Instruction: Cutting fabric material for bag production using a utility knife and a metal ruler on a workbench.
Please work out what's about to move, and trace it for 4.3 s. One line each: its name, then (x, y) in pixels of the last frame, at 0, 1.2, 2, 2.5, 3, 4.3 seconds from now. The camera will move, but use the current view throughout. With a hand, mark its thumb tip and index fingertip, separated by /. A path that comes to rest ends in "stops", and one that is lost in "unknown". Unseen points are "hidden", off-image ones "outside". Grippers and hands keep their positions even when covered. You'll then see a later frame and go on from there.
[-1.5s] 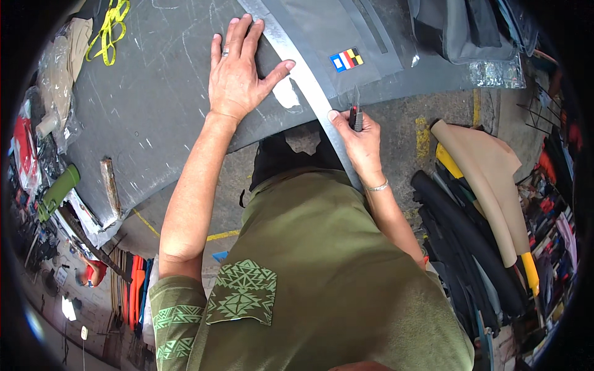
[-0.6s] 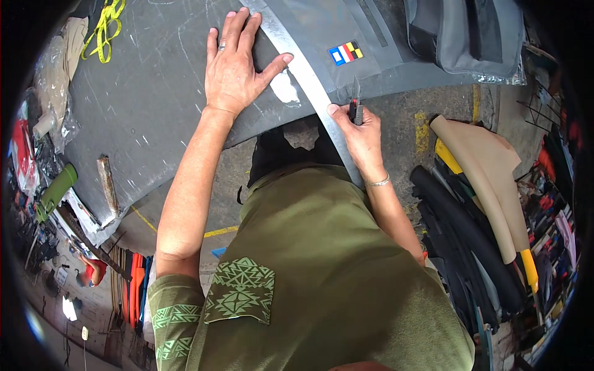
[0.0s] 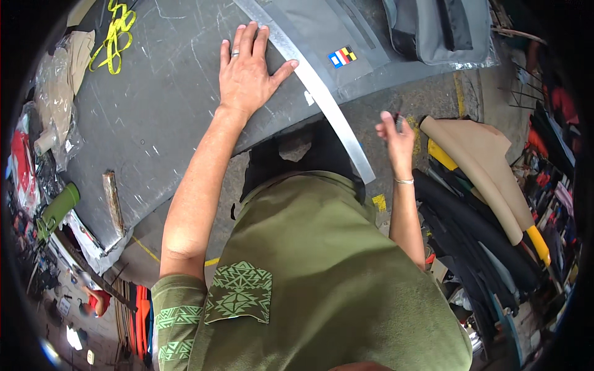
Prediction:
long metal ruler: (314, 85) (289, 71) (290, 71) (294, 73) stops
black and red utility knife: (399, 122) (392, 147) (389, 145) (391, 149) stops
left hand: (300, 64)/(267, 28) (279, 54)/(252, 20) (277, 53)/(251, 21) (278, 52)/(253, 20) (277, 53)/(253, 19) (283, 59)/(255, 21)
right hand: (385, 114)/(384, 118) (387, 146)/(387, 150) (384, 144)/(385, 148) (387, 149)/(388, 153) stops

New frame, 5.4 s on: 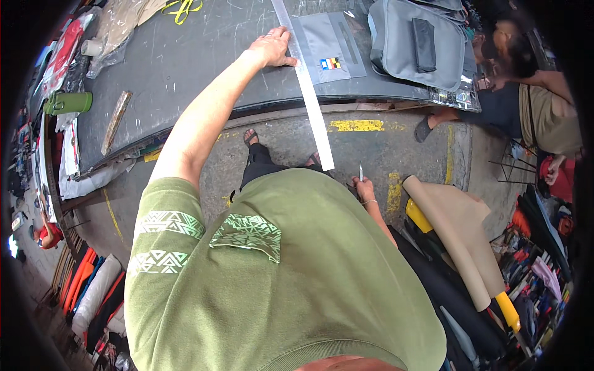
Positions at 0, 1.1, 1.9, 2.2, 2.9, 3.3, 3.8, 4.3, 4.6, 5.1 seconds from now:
black and red utility knife: (361, 177) (334, 103) (331, 100) (310, 52) (305, 45) (304, 45) (304, 44) (304, 46) (309, 58) (318, 88)
right hand: (355, 175)/(356, 180) (321, 100)/(324, 108) (325, 104)/(340, 97) (317, 68)/(320, 46) (311, 56)/(309, 37) (311, 56)/(309, 37) (311, 56)/(308, 36) (312, 55)/(306, 38) (317, 71)/(312, 52) (326, 99)/(322, 78)

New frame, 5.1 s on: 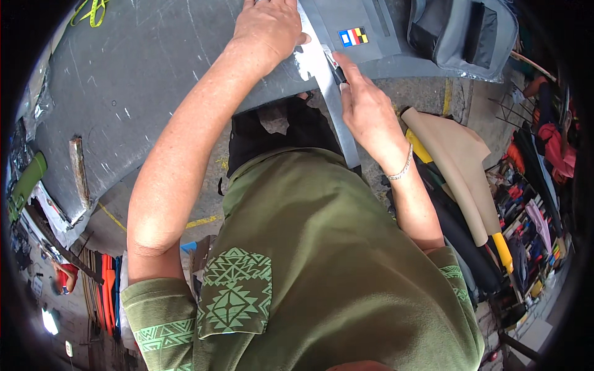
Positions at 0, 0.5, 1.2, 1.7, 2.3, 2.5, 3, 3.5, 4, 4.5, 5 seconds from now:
long metal ruler: (317, 59) (317, 61) (317, 63) (323, 68) (321, 72) (320, 73) (321, 75) (322, 75) (324, 75) (322, 76) (322, 71)
black and red utility knife: (337, 70) (337, 73) (459, 28) (335, 31) (319, 32) (321, 33) (321, 35) (322, 41) (325, 41) (321, 40) hidden
right hand: (350, 88)/(342, 56) (349, 93)/(345, 57) (427, 4)/outside outside outside outside outside outside outside outside outside

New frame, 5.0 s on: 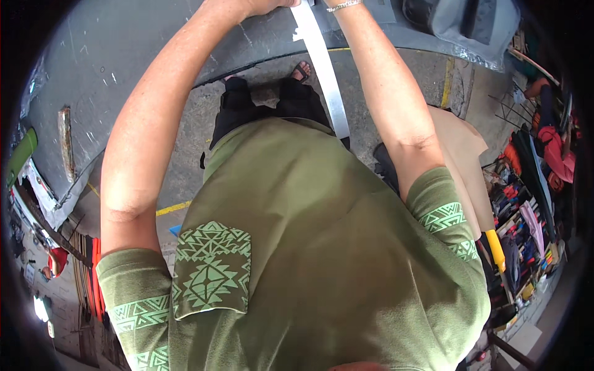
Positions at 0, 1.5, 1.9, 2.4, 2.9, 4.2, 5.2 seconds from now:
long metal ruler: (314, 40) (280, 3) (286, 10) (283, 8) (361, 1) (371, 6) (255, 32)
black and red utility knife: hidden (347, 73) (343, 72) (336, 79) (411, 97) (382, 119) (294, 71)
gray fabric panel with flag patch: (379, 9) (379, 9) (379, 9) (379, 9) (379, 9) outside (295, 0)
gray bag with black pocket: (464, 19) (499, 22) hidden hidden hidden hidden hidden
left hand: (289, 0)/outside outside unknown
right hand: outside (335, 78)/(341, 76) (332, 77)/(336, 76) (334, 91)/(338, 80) (406, 91)/(411, 96) (372, 106)/(368, 116) (284, 72)/(295, 70)

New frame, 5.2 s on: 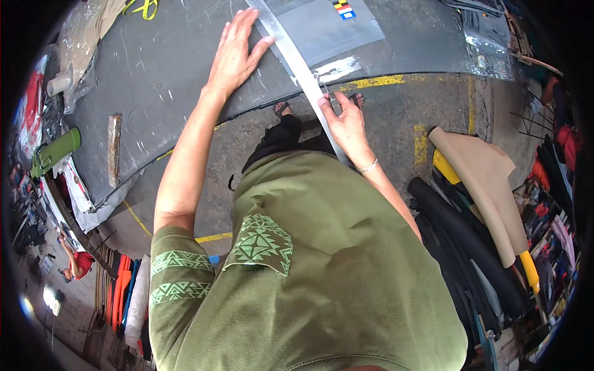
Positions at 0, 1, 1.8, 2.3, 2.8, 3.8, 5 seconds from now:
long metal ruler: (297, 65) (296, 70) (297, 71) (299, 72) (300, 74) (288, 56) (291, 59)
black and red utility knife: (332, 101) (335, 97) (335, 94) (338, 92) stops
left hand: (273, 37)/(258, 11) (281, 56)/(259, 9) (281, 52)/(256, 10) (284, 57)/(257, 11) unknown
right hand: (324, 102)/(333, 100) (318, 95)/(318, 103) (316, 92)/(315, 99) (319, 93)/(318, 99) (319, 90)/(319, 99) stops

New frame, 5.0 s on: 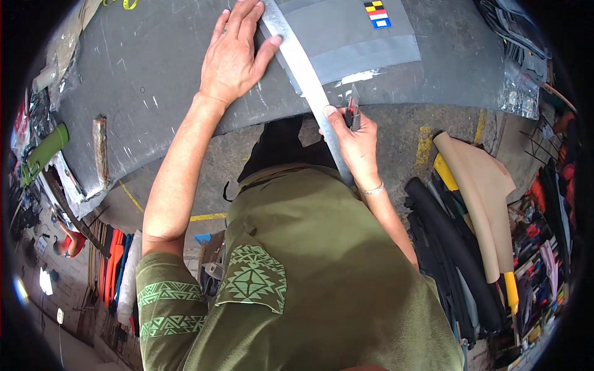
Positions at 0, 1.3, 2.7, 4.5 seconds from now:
long metal ruler: (299, 63) (302, 67) (314, 85) (317, 88)
black and red utility knife: (354, 112) (356, 111) (342, 100) (334, 99)
left hand: (278, 44)/(261, 6) (296, 69)/outside (316, 92)/(310, 71) (319, 110)/(313, 82)
right hand: (330, 110)/(330, 117) (332, 109)/(332, 115) (348, 121)/(350, 88) (346, 124)/(341, 88)

